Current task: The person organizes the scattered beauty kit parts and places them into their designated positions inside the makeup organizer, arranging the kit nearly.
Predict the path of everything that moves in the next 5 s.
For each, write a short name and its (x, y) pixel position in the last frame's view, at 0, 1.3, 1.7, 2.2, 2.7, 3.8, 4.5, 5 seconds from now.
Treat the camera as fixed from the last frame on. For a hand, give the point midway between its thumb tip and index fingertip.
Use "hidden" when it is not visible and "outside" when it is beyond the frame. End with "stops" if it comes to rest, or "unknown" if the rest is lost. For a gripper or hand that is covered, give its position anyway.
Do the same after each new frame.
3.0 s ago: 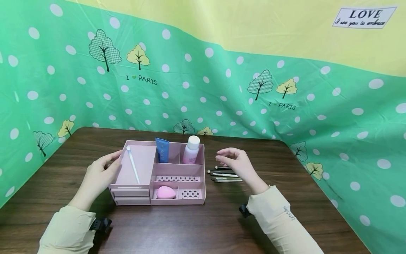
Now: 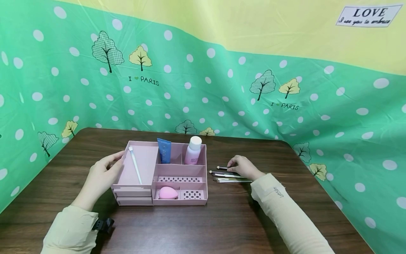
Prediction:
black makeup brush: (229, 169) (228, 163) (227, 164) (219, 166) (209, 168) (178, 161) (162, 158) (152, 158)
right hand: (235, 170) (233, 164) (230, 164) (221, 163) (211, 162) (181, 153) (164, 150) (153, 150)

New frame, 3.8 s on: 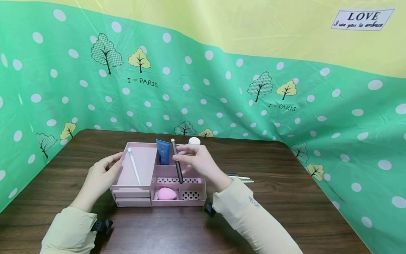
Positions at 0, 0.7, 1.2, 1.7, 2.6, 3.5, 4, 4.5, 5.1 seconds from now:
black makeup brush: (177, 162) (161, 159) (151, 159) (144, 161) (139, 168) stops
right hand: (180, 154) (163, 151) (152, 151) (146, 153) (145, 154) (164, 159) (187, 160) (206, 162) (219, 169)

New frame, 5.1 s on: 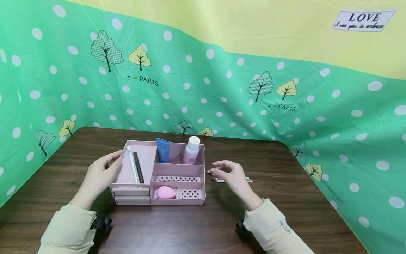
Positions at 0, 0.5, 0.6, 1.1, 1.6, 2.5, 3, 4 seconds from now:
black makeup brush: (221, 172) (221, 172) (221, 172) (221, 172) (221, 172) (224, 172) (224, 172) (228, 166)
right hand: (219, 169) (224, 169) (225, 168) (229, 169) (231, 171) (232, 175) (232, 176) (234, 169)

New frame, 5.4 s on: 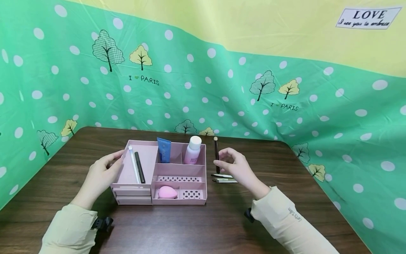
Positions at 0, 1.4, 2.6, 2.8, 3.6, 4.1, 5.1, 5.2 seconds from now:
black makeup brush: (217, 156) (174, 153) (150, 158) (149, 158) (146, 167) stops
right hand: (222, 161) (178, 155) (153, 160) (152, 161) (150, 163) (151, 162) (169, 162) (171, 163)

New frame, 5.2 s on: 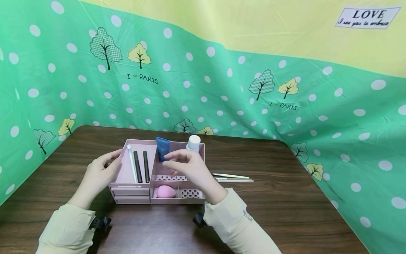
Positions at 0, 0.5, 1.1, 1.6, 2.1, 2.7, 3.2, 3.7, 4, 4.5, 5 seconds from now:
right hand: (170, 162) (183, 166) (201, 170) (213, 171) (221, 167) (230, 167) (231, 169) (232, 175) stops

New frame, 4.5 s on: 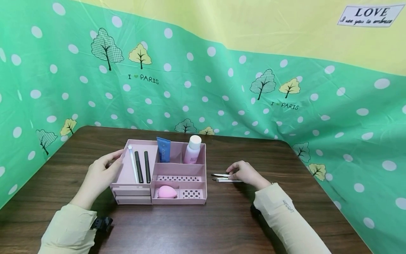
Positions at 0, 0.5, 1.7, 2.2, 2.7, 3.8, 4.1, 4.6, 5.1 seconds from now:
slim white makeup brush: (230, 176) (230, 177) (231, 173) (227, 174) (213, 170) (185, 160) (174, 158) (159, 155) (146, 158)
right hand: (234, 177) (234, 178) (233, 174) (227, 173) (215, 170) (186, 154) (176, 151) (161, 146) (149, 148)

